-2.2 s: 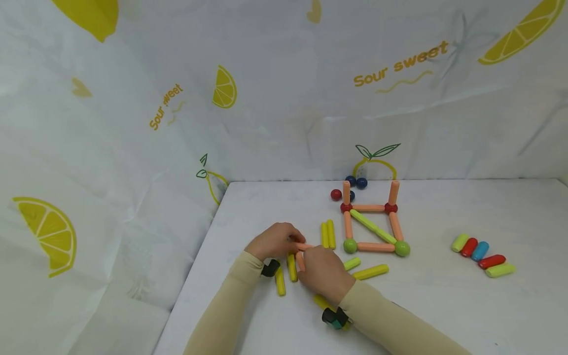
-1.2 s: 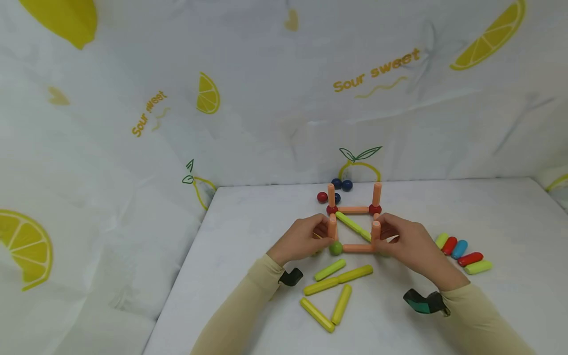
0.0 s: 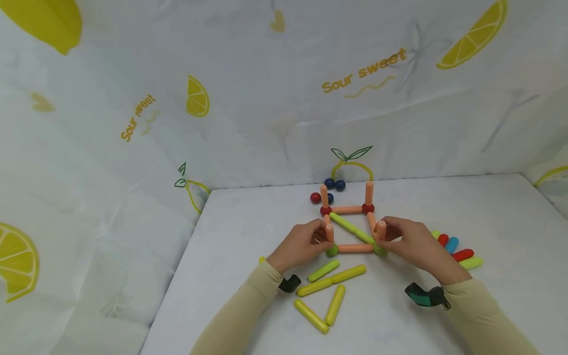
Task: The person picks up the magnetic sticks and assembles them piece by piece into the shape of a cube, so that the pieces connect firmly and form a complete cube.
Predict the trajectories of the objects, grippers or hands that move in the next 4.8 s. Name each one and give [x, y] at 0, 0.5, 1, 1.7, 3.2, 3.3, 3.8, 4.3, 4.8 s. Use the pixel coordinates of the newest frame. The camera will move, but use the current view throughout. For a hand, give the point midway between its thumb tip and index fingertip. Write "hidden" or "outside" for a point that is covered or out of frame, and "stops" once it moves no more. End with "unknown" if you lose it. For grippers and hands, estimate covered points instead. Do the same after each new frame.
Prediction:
red magnetic ball: [315, 198] [315, 198] [315, 198] [307, 188] [378, 219] stops
dark blue magnetic ball: [330, 198] [330, 198] [330, 198] [330, 198] [330, 198] [330, 198] [324, 198] [305, 204] [325, 220]
left hand: [339, 242] [333, 242] [318, 203] [316, 191] [325, 183] [328, 190] [329, 198] [316, 205] [336, 221]
right hand: [383, 239] [378, 239] [378, 239] [378, 232] [379, 228] [378, 228] [378, 228] [379, 227] [381, 223]

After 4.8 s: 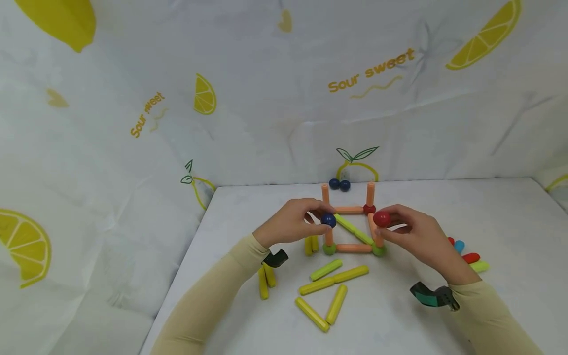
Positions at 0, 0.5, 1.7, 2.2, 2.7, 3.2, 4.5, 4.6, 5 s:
long yellow magnetic stick: [312, 314] [312, 314] [312, 314] [314, 315] [337, 272] [361, 214] [355, 217] stops
left hand: [339, 222] [339, 219] [325, 236] [322, 303] [343, 279] [367, 221] [358, 223] stops

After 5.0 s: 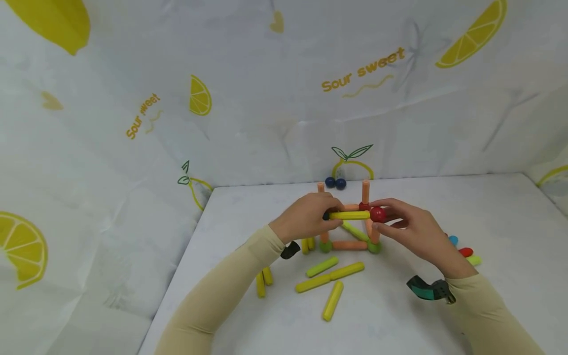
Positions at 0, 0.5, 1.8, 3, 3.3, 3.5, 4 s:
long yellow magnetic stick: hidden hidden [262, 269] [272, 263] [277, 262] hidden hidden
short lime green magnetic stick: [474, 260] [474, 260] hidden [465, 267] [463, 271] [456, 271] [386, 260]
left hand: [350, 220] [341, 218] [275, 266] [287, 268] [299, 267] [316, 267] [325, 264]
right hand: [378, 217] [378, 216] [438, 243] [478, 273] [472, 276] [460, 275] [390, 267]

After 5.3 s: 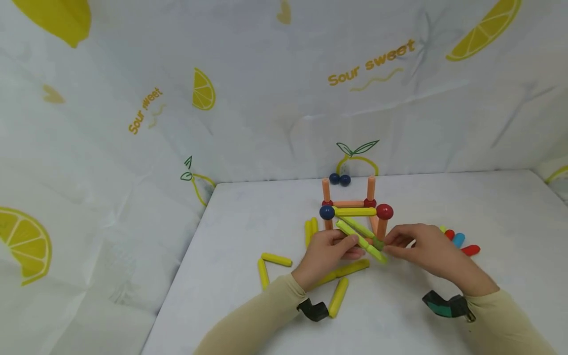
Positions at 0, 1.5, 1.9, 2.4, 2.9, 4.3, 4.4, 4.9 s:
magnetic stick cube frame: [354, 220] [354, 220] [353, 222] [354, 222] [333, 221] stops
long peach magnetic stick: [328, 225] [328, 225] [327, 229] [323, 202] hidden hidden hidden [308, 195]
long peach magnetic stick: [382, 229] [382, 229] [381, 233] [346, 241] [313, 234] stops
red magnetic ball: [384, 211] [384, 211] [384, 215] [349, 224] [314, 218] stops
dark blue magnetic ball: [327, 212] [327, 212] [325, 212] [324, 185] [310, 179] stops
dark blue magnetic ball: [344, 179] [344, 179] [344, 179] [344, 179] [344, 179] [344, 179] [343, 182] [362, 176]
long yellow magnetic stick: [355, 211] [355, 211] [354, 213] [336, 203] [311, 197] [309, 197] stops
long lime green magnetic stick: [353, 235] [348, 225] [347, 226] [330, 214] hidden hidden hidden hidden
short lime green magnetic stick: [377, 253] [368, 238] [368, 239] [339, 236] hidden hidden hidden hidden
left hand: [366, 241] [327, 244] [334, 244] [325, 224] [318, 236] [321, 248] [321, 248] [320, 243]
right hand: [390, 249] [393, 214] [383, 208] [394, 234] [368, 245] [355, 180] [354, 181] [371, 178]

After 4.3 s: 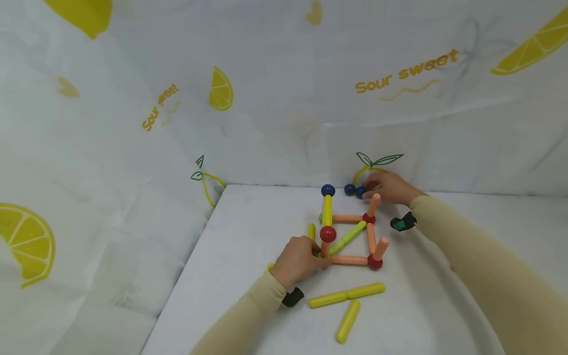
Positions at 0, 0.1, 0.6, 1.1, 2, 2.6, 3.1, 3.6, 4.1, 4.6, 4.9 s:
dark blue magnetic ball: [361, 191] [360, 194] [382, 190] [387, 232] stops
long yellow magnetic stick: hidden hidden hidden hidden [299, 248] [363, 222] [360, 225] [357, 230] stops
left hand: [334, 263] [334, 263] [333, 258] [333, 257] [308, 252] [371, 230] [371, 234] [365, 234] [355, 236] [350, 237] [347, 238]
right hand: [371, 193] [371, 194] [390, 192] [396, 234] [392, 235] stops

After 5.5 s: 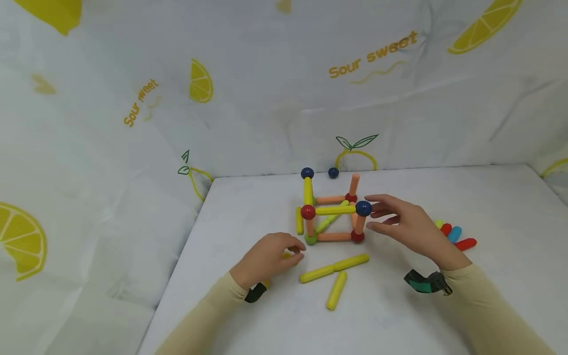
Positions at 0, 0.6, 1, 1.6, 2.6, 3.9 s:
long yellow magnetic stick: [336, 291] [336, 291] [341, 287] [341, 262] [337, 243] [323, 223]
short red magnetic stick: [465, 244] [463, 245] [464, 253] [404, 251] [366, 251] [346, 234]
left hand: [310, 255] [343, 287] [349, 292] [348, 267] [354, 245] [340, 225]
right hand: [376, 214] [480, 251] [471, 258] [407, 258] [365, 253] [361, 238]

